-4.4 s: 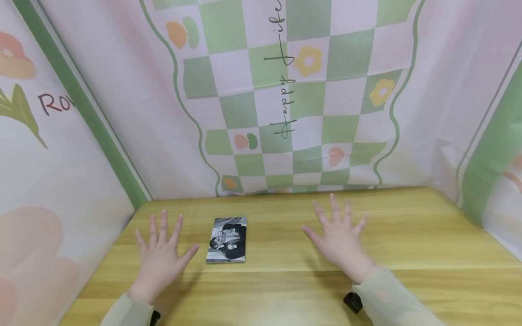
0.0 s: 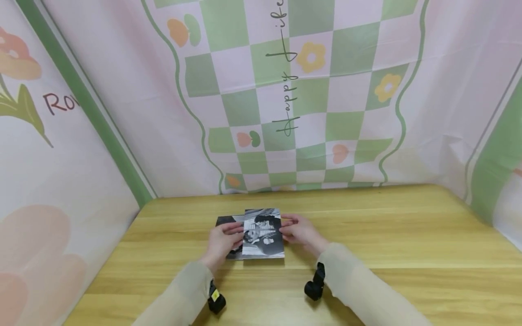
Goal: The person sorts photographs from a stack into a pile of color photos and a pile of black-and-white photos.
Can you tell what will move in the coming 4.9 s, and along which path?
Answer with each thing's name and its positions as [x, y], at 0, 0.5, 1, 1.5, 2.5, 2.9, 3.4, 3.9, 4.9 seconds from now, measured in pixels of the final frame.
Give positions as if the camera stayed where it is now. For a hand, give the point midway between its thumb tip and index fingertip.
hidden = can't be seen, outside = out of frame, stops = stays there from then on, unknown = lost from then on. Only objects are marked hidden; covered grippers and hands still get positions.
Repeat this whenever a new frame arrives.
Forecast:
black-and-white photo of people with a striped top: [263, 233] [285, 233] [290, 235] stops
left hand: [253, 229] [274, 229] [279, 229] [279, 229] [276, 226] [265, 222] [249, 223] [232, 225] [217, 234]
right hand: [292, 224] [312, 223] [317, 227] [318, 227] [315, 222] [306, 216] [289, 214] [274, 219] [260, 233]

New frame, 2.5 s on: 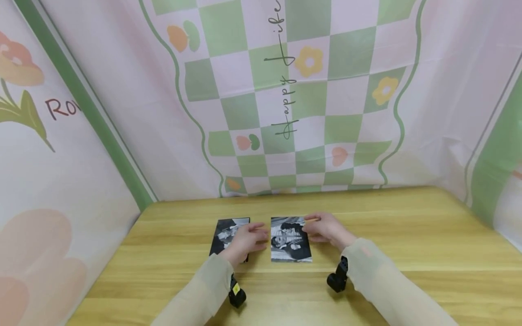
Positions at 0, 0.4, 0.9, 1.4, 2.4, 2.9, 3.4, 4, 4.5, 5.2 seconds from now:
left hand: [276, 229] [265, 225] [248, 225] [232, 228] [217, 236] [219, 239] [219, 239] [218, 239] [219, 239] [228, 241]
right hand: [315, 224] [306, 218] [288, 216] [273, 221] [260, 236] [259, 239] [259, 239] [257, 238] [259, 238] [262, 239]

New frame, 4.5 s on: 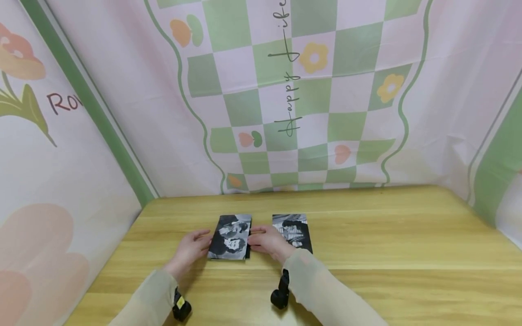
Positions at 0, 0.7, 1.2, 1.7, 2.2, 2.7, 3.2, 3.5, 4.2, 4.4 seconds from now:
black-and-white photo of two faces: [230, 236] [237, 236] [255, 234] [276, 230] [288, 229] [291, 233] stops
left hand: [220, 235] [230, 238] [247, 236] [268, 231] [280, 231] [285, 234] stops
right hand: [260, 235] [264, 236] [280, 232] [302, 228] [314, 228] [318, 231] stops

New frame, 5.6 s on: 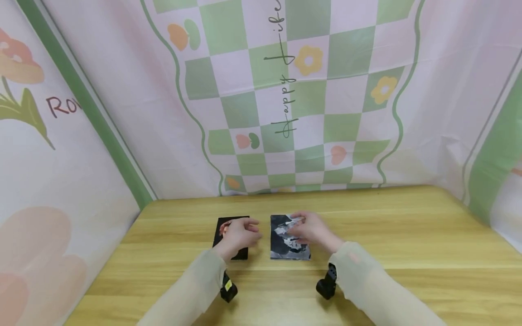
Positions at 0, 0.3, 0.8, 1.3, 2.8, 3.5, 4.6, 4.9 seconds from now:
color portrait photo of a red-haired woman: [230, 238] [230, 238] [230, 238] [230, 238] [230, 237] [230, 235] [246, 236] [257, 238]
left hand: [270, 229] [255, 226] [233, 232] [223, 238] [224, 238] [222, 235] [237, 236] [248, 237]
right hand: [299, 225] [286, 223] [269, 227] [262, 235] [257, 238] [257, 234] [273, 230] [285, 231]

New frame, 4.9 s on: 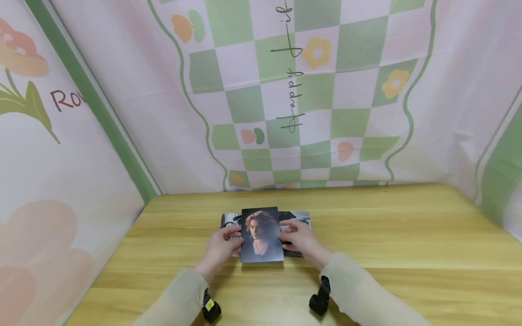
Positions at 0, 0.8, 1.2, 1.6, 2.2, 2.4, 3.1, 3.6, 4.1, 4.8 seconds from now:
color portrait photo of a red-haired woman: [262, 235] [308, 233] [335, 232] [346, 235] [352, 234] stops
left hand: [253, 234] [298, 231] [323, 232] [333, 235] [338, 234] [338, 234] [339, 231] [339, 231] [332, 226] [288, 225]
right hand: [290, 228] [336, 231] [362, 231] [371, 233] [382, 230] [383, 230] [382, 230] [385, 227] [368, 221] [330, 216]

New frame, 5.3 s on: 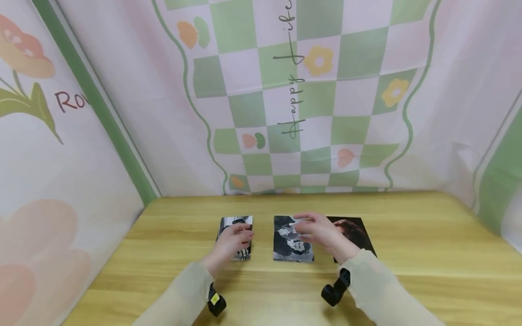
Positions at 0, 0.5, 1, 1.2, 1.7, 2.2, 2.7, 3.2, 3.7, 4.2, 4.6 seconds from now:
left hand: [261, 230] [232, 231] [222, 234] [223, 234] [224, 235] [223, 235] [225, 235] [225, 234] [222, 235] [224, 235] [228, 236]
right hand: [305, 221] [283, 226] [268, 234] [266, 235] [261, 236] [261, 237] [261, 237] [261, 237] [261, 236] stops

